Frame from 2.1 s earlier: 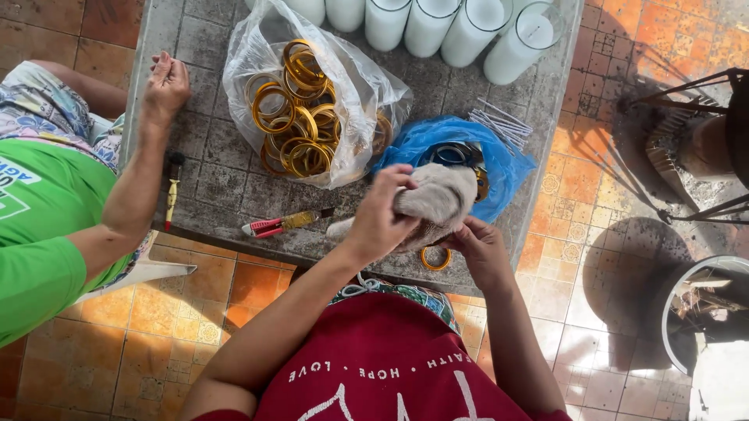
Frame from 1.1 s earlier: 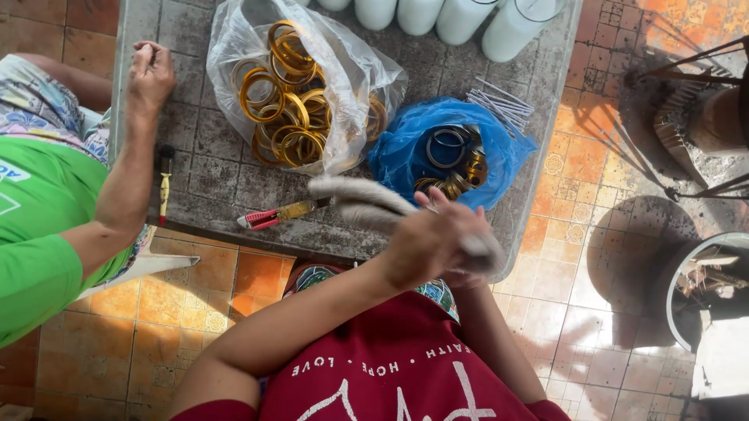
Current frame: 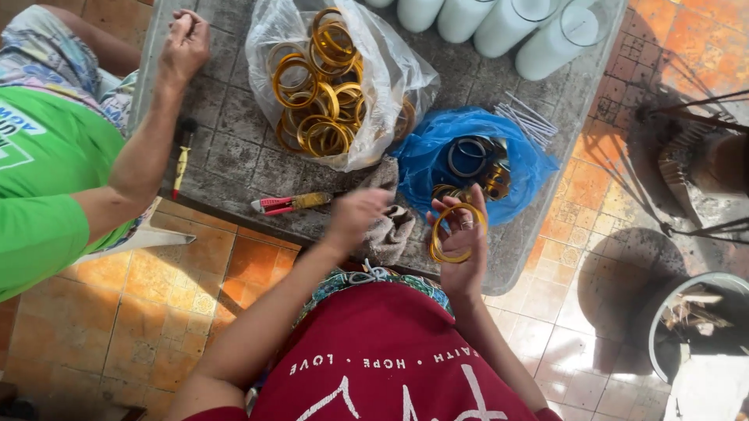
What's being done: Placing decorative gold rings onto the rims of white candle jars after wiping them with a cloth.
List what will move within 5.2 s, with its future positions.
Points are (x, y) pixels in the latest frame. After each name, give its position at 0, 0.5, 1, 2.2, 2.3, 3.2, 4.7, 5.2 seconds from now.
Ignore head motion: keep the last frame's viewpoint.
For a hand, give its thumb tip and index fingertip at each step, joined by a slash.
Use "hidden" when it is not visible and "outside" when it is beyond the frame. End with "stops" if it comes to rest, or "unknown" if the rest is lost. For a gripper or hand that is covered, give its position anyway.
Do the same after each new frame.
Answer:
red and yellow handled knife: (293, 203) (353, 234) (367, 249) (364, 241) (368, 255) (362, 273) (359, 273) (357, 277)
gold ring: (456, 233) (502, 244) (502, 251) (494, 244) (495, 245) (492, 235) (498, 239) (497, 240)
left hand: (387, 202)/(391, 204) (403, 225)/(407, 216) (454, 244)/(464, 240) (447, 240)/(455, 237) (451, 254)/(459, 253) (459, 247)/(441, 257) (460, 252)/(441, 260) (460, 258)/(440, 266)
right hand: (481, 227)/(476, 188) (569, 262)/(501, 197) (566, 272)/(495, 202) (556, 248)/(477, 200) (559, 248)/(478, 200) (533, 225)/(500, 197) (541, 241)/(516, 206) (540, 243)/(515, 208)

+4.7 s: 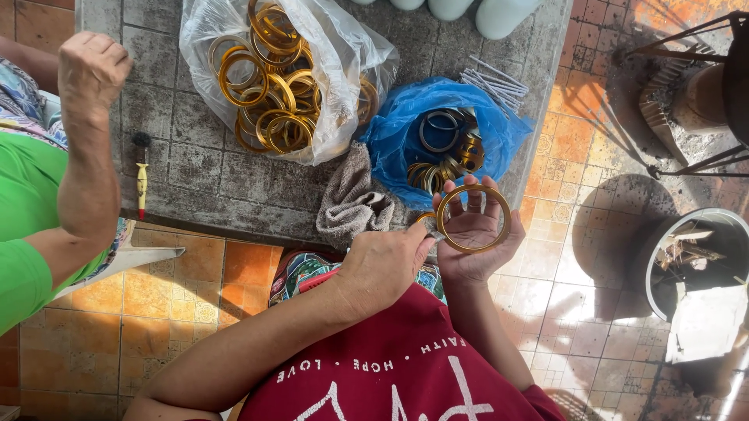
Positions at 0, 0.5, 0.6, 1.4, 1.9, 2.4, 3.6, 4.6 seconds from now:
red and yellow handled knife: (328, 278) (327, 283) (327, 280) (394, 228) (343, 263) (340, 263) (324, 186) (370, 204)
gold ring: (473, 219) (472, 219) (472, 219) (433, 192) (409, 192) (410, 190) hidden hidden
pale gold ring: hidden hidden hidden hidden hidden hidden (424, 133) (412, 209)
left hand: (433, 239)/(415, 249) (433, 246)/(416, 255) (430, 239)/(414, 249) (419, 230)/(424, 223) (391, 219)/(393, 213) (389, 217)/(393, 212) (336, 193)/(326, 182) (399, 221)/(396, 216)
right hand: (516, 215)/(487, 181) (516, 217)/(487, 183) (515, 217)/(487, 184) (470, 204)/(443, 184) (443, 202)/(441, 192) (446, 202)/(441, 192) (418, 143)/(420, 141) (456, 165)/(426, 171)

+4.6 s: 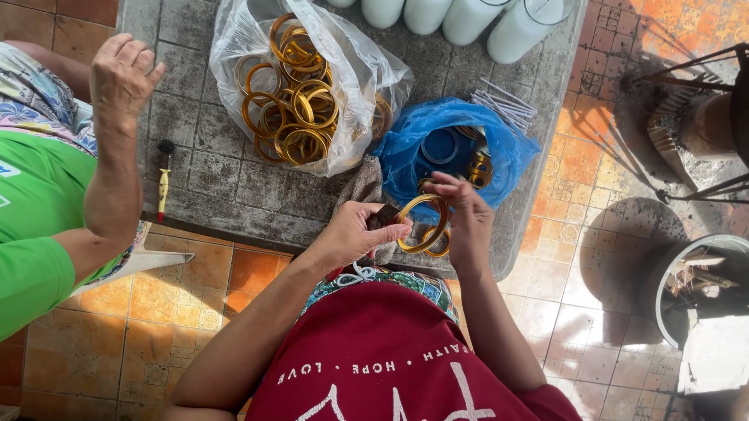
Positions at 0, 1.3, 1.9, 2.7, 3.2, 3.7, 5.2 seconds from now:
red and yellow handled knife: (382, 216) (327, 235) (363, 257) (325, 270) (313, 265) (308, 261) (311, 274)
pale gold ring: (421, 222) (415, 237) (443, 235) (437, 240) (432, 247) (429, 246) (425, 243)
left hand: (408, 233)/(406, 229) (401, 261)/(405, 256) (376, 197)/(376, 178) (443, 246)/(416, 252) (431, 243)/(411, 245) (428, 242)/(410, 245) (432, 265)/(414, 270)
right hand: (465, 182)/(436, 186) (466, 200)/(446, 214) (488, 217)/(433, 195) (417, 247)/(433, 205) (411, 251)/(425, 212) (407, 250)/(423, 213) (396, 260)/(421, 208)

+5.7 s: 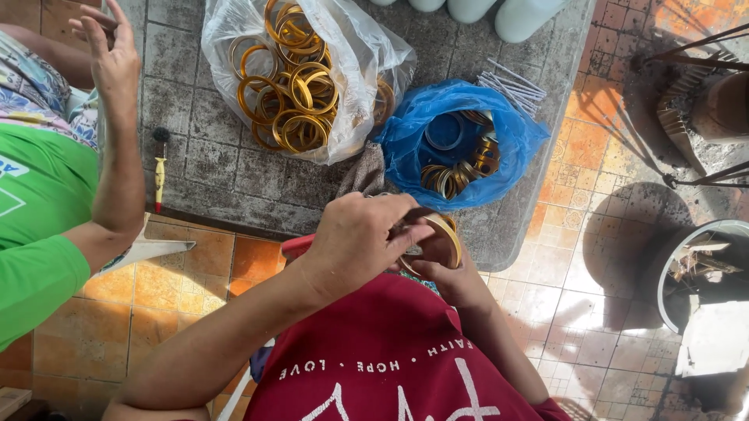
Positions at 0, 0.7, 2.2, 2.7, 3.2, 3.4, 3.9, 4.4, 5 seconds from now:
grey-beige wiping cloth: (366, 175) (366, 175) (366, 175) (384, 198) (426, 216) (425, 225) (422, 220) (407, 202) (408, 220)
red and yellow handled knife: (304, 246) (315, 218) (289, 213) (291, 183) stops
pale gold ring: (431, 243) (421, 263) (457, 202) (459, 202) (458, 209) (459, 212) (456, 218) (442, 237) (457, 211)
left hand: (431, 228)/(414, 218) (432, 225)/(415, 217) (353, 204)/(349, 200) (381, 214)/(385, 200) (393, 227)/(409, 217) (409, 242)/(429, 217) (406, 235)/(414, 222) (398, 171)/(412, 162) (396, 208)/(402, 196)
right hand: (402, 266)/(407, 217) (466, 218)/(387, 256) (492, 204)/(457, 177) (489, 200)/(475, 190) (477, 210)/(477, 186) (477, 208)/(477, 191) (437, 239)/(476, 187) (464, 248)/(434, 197) (487, 196)/(457, 178)

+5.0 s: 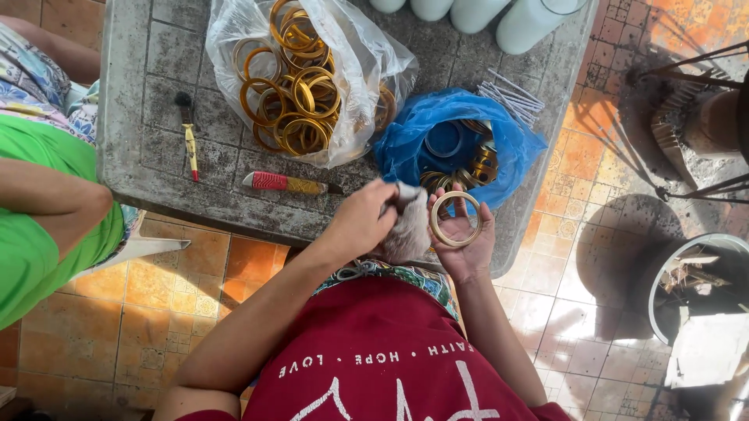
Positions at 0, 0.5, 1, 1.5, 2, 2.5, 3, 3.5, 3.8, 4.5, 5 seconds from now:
grey-beige wiping cloth: (407, 227) (358, 210) (358, 210) (358, 210) (358, 210) (358, 210) (392, 211) (393, 228) (419, 216) (409, 182) (436, 201)
pale gold ring: (455, 219) (421, 220) hidden hidden hidden hidden hidden hidden hidden hidden hidden
gold ring: hidden hidden hidden hidden hidden (446, 194) (446, 204) (479, 227) (452, 229) (463, 220) (431, 245)
left hand: (395, 214)/(402, 203) (389, 206)/(400, 199) (321, 150)/(301, 128) (412, 202)/(421, 198) (450, 214)/(431, 200) (431, 174)/(436, 172) (379, 207)/(383, 192) (411, 241)/(399, 224) (448, 200)/(437, 178) (407, 190)/(416, 185) (438, 223)/(437, 205)
right hand: (485, 205)/(456, 186) (449, 202)/(419, 189) (429, 157)/(439, 139) (438, 202)/(448, 181) (463, 223)/(467, 198) (465, 189)/(467, 178) (460, 206)/(468, 200) (503, 225)/(500, 224) (514, 230)/(473, 191) (469, 212)/(466, 193) (476, 229)/(420, 210)

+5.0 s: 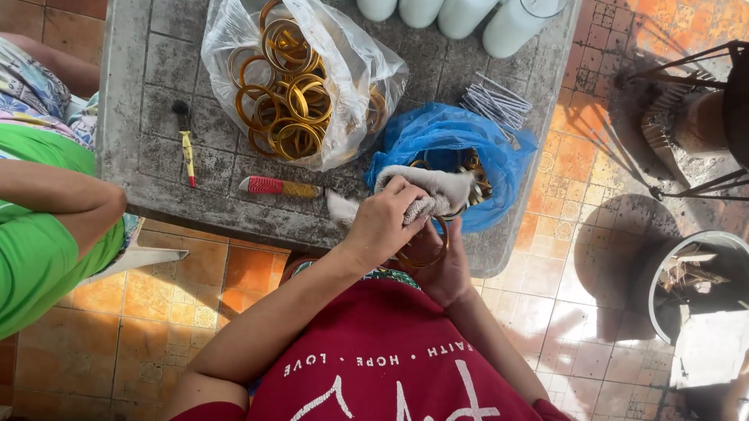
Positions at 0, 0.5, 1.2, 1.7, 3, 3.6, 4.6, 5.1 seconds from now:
grey-beige wiping cloth: (424, 193) (403, 216) (352, 248) (360, 216) (350, 236) (350, 236) (350, 236) (380, 221)
gold ring: (423, 241) (356, 181) (258, 93) (258, 93) (258, 93) (258, 93) (252, 122) (303, 85)
gold ring: (416, 175) (416, 175) (408, 180) (422, 181) (403, 213) (408, 215) (424, 210) (446, 215)
left hand: (427, 217)/(425, 199) (420, 273)/(417, 263) (372, 263)/(371, 248) (363, 219)/(359, 222) (386, 199)/(394, 204) (386, 199)/(391, 201) (270, 141)/(263, 139) (363, 236)/(365, 216)
right hand: (465, 221)/(410, 205) (466, 214)/(421, 212) (404, 168)/(408, 164) (455, 185)/(433, 178) (448, 196)/(425, 188) (459, 206)/(434, 193) (469, 188)/(418, 169) (423, 233)/(444, 173)

